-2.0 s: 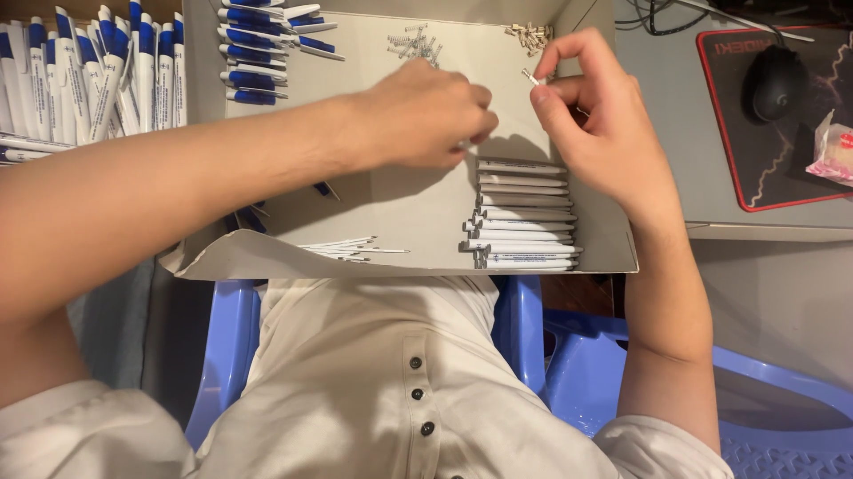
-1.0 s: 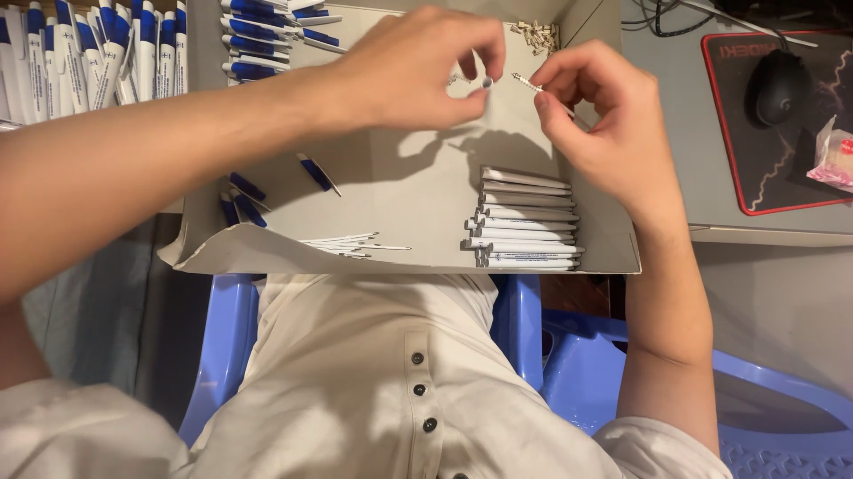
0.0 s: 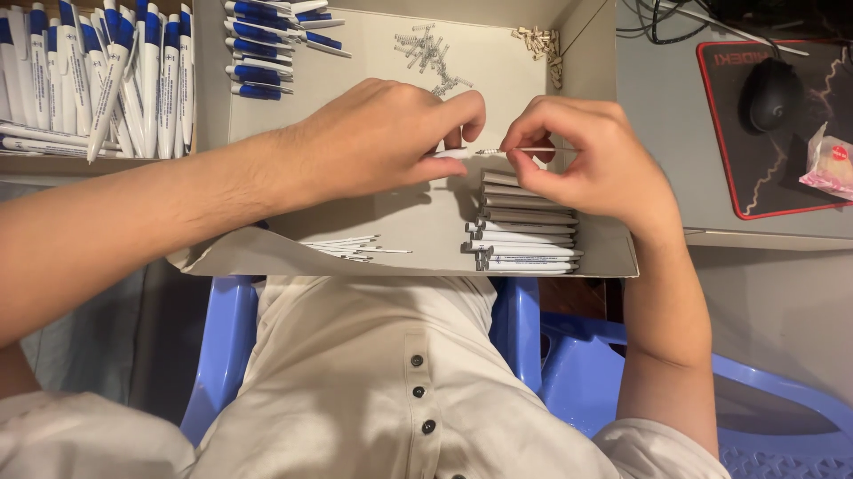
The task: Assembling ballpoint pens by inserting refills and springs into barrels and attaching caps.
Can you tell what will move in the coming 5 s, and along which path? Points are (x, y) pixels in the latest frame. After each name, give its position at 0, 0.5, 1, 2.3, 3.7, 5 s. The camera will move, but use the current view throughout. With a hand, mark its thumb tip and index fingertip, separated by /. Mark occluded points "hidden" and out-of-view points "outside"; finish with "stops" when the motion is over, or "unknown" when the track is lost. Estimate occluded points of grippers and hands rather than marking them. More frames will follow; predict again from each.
white pen barrel: (446, 154) (455, 153) (439, 81) (434, 123) stops
blue pen cap with white clip: hidden hidden hidden (329, 177) (391, 156) (392, 158)
left hand: (456, 172)/(456, 133) (472, 174)/(470, 128) (456, 126)/(459, 63) (301, 174)/(317, 165) (381, 168)/(437, 126) (379, 171)/(440, 125)
right hand: (516, 151)/(511, 156) (504, 147)/(495, 145) (492, 80)/(504, 39) (434, 152)/(424, 154) (502, 61)/(488, 56) (504, 60)/(524, 60)

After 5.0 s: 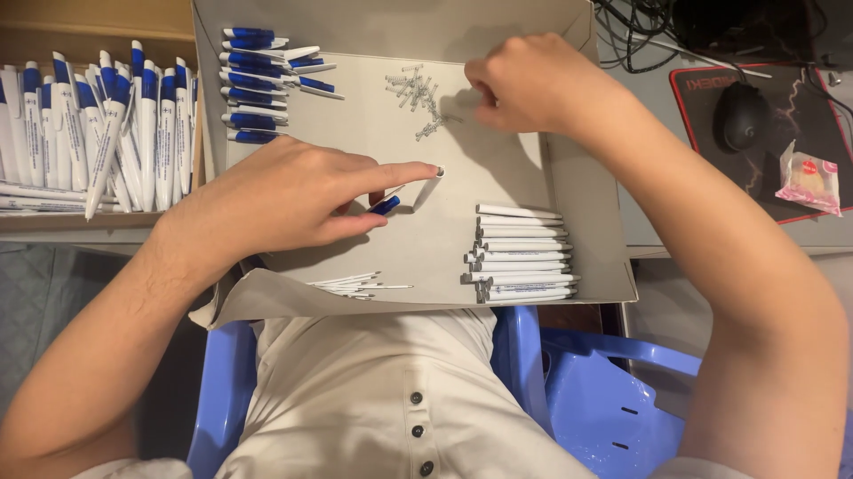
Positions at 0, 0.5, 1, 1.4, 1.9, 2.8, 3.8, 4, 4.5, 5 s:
white pen barrel: (426, 190) (426, 186) (424, 191) (421, 193) (419, 189) (416, 199) (448, 169) (469, 178) (460, 190) (410, 154)
blue pen cap with white clip: (385, 205) (385, 202) (383, 204) (381, 208) (381, 202) (422, 183) (385, 167) (392, 183) (391, 195) (365, 184)
small beige plastic pen insert: hidden (440, 146) (437, 169) (434, 168) (430, 167) hidden hidden hidden hidden hidden
left hand: (373, 219)/(430, 174) (376, 221)/(430, 172) (371, 221)/(423, 171) (370, 223)/(424, 173) (372, 215)/(413, 163) (371, 159)/(410, 162) (384, 185)/(398, 160) (395, 205)/(411, 176) (424, 216)/(420, 194) (353, 163)/(353, 164)
right hand: (486, 102)/(504, 101) (454, 155)/(438, 149) (449, 167)/(441, 166) (443, 171)/(443, 166) (436, 185)/(425, 159) (422, 207)/(425, 194) (439, 178)/(420, 155) (438, 170)/(429, 145) (446, 165)/(428, 150) (468, 160)/(450, 151)

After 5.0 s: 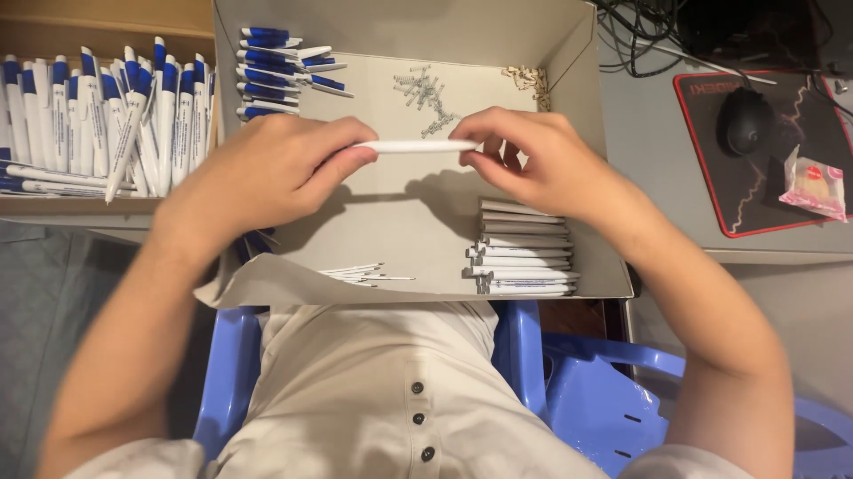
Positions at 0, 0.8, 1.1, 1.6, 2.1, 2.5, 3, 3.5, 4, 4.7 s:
white pen barrel: (418, 146) (413, 152) (420, 152) (416, 158) (420, 159) (419, 162) (423, 164) (416, 168) (422, 159) (417, 168)
blue pen cap with white clip: (375, 172) (343, 160) (345, 161) (349, 163) (351, 165) (352, 166) (355, 170) (358, 173) hidden hidden
left hand: (364, 153)/(364, 156) (381, 165)/(383, 152) (380, 165)/(370, 176) (387, 171)/(382, 155) (385, 164)/(378, 170) (383, 176)/(377, 164) (387, 172)/(384, 187) (394, 190)/(391, 176) (385, 166)/(389, 179) (388, 175)/(390, 181)
right hand: (475, 154)/(458, 144) (468, 151)/(456, 162) (467, 152)/(452, 148) (464, 154)/(449, 170) (465, 163)/(449, 156) (461, 165)/(450, 165) (458, 176)/(447, 165) (457, 169)/(454, 184) (455, 174)/(448, 166) (462, 164)/(453, 190)

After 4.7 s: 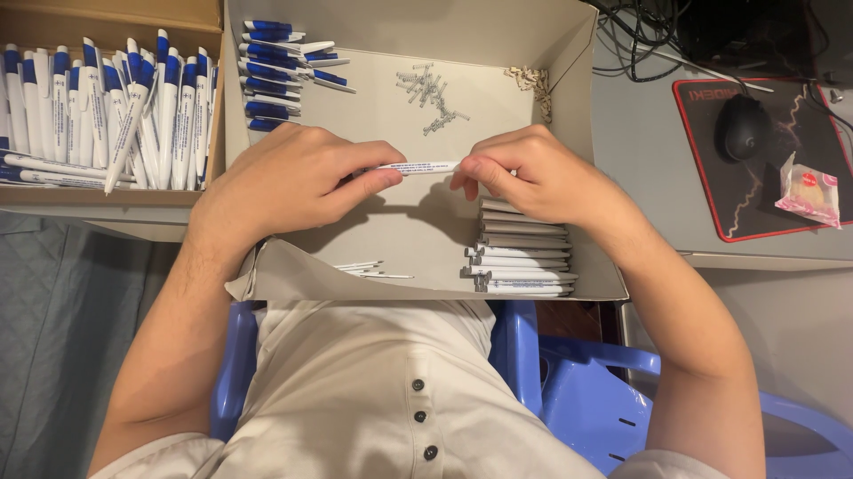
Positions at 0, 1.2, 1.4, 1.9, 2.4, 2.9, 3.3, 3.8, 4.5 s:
white pen barrel: (418, 168) (425, 165) (425, 167) (422, 174) (420, 179) (422, 178) (421, 178) (379, 135) (100, 61)
blue pen cap with white clip: hidden hidden hidden hidden (361, 186) (361, 181) (361, 176) (262, 118) hidden
left hand: (390, 173)/(392, 180) (388, 171)/(404, 176) (389, 173)/(411, 173) (391, 178)/(414, 178) (396, 203)/(409, 173) (392, 179)/(376, 193) (397, 185)/(396, 173) (336, 140)/(311, 109) outside/(66, 13)
right hand: (464, 164)/(454, 189) (458, 178)/(450, 176) (459, 174)/(452, 181) (461, 173)/(456, 197) (457, 183)/(465, 202) (459, 182)/(463, 194) (461, 180)/(475, 205) (467, 184)/(462, 196) (527, 164)/(506, 161)

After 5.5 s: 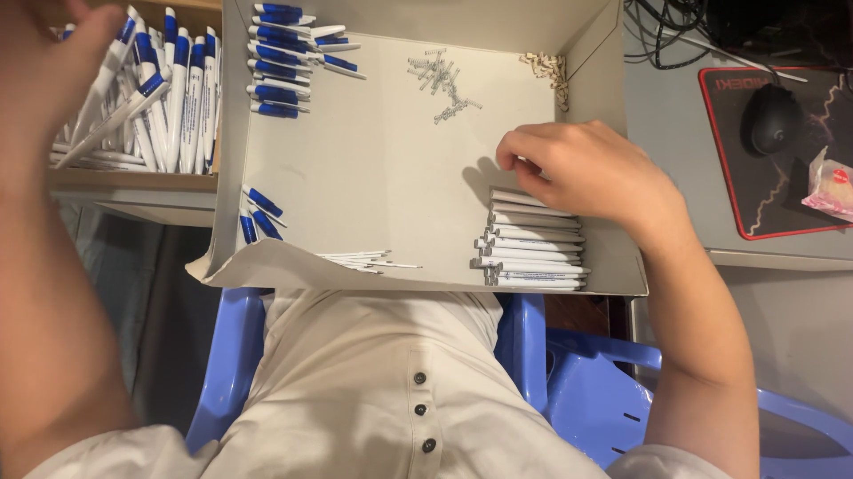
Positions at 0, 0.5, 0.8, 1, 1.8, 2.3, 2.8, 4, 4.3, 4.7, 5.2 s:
thin white ink refill: hidden hidden (376, 262) (376, 254) (379, 240) (375, 189) (380, 167) (348, 172) (351, 173) (363, 151) (375, 110)
left hand: (116, 15)/(89, 32) (313, 241)/(302, 220) (311, 261)/(312, 246) (314, 257)/(314, 248) (328, 229)/(313, 229) (328, 162)/(304, 174) (341, 145)/(357, 147) (327, 139)/(342, 148) (330, 132)/(343, 143) (336, 104)/(354, 115) (333, 51)/(347, 57)
right hand: (526, 166)/(518, 167) (510, 209)/(523, 198) (516, 212)/(520, 202) (516, 207)/(520, 199) (509, 202)/(507, 192) (488, 104)/(494, 100) (498, 109)/(498, 114) (485, 105)/(493, 92) (493, 101)/(492, 92) (497, 105)/(477, 103) (441, 179)/(442, 179)

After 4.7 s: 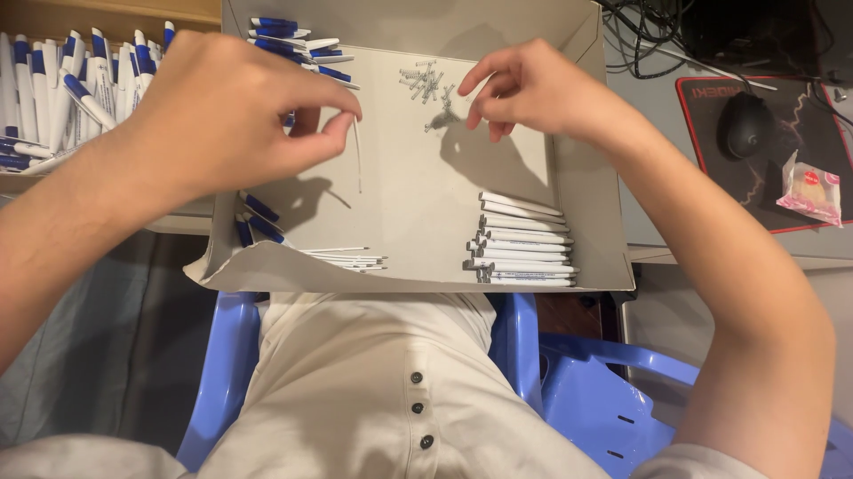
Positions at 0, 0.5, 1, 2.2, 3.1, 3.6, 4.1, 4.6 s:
thin white ink refill: (357, 152) (368, 112) (385, 118) (402, 138) (422, 105) (424, 90) (422, 91) (430, 85)
small metal spring: hidden (426, 172) (415, 175) (416, 162) (411, 152) (417, 138) (415, 132) (416, 125)
left hand: (331, 107)/(348, 118) (328, 56)/(342, 62) (342, 66)/(362, 68) (374, 110)/(391, 96) (407, 157)/(405, 165) (405, 150)/(408, 153) (402, 141)/(402, 141) (410, 137)/(400, 120)
right hand: (485, 109)/(466, 107) (433, 180)/(434, 179) (416, 183)/(422, 181) (418, 168)/(419, 166) (420, 149)/(416, 152) (419, 145)/(425, 144) (422, 134)/(422, 141) (426, 118)/(420, 134)

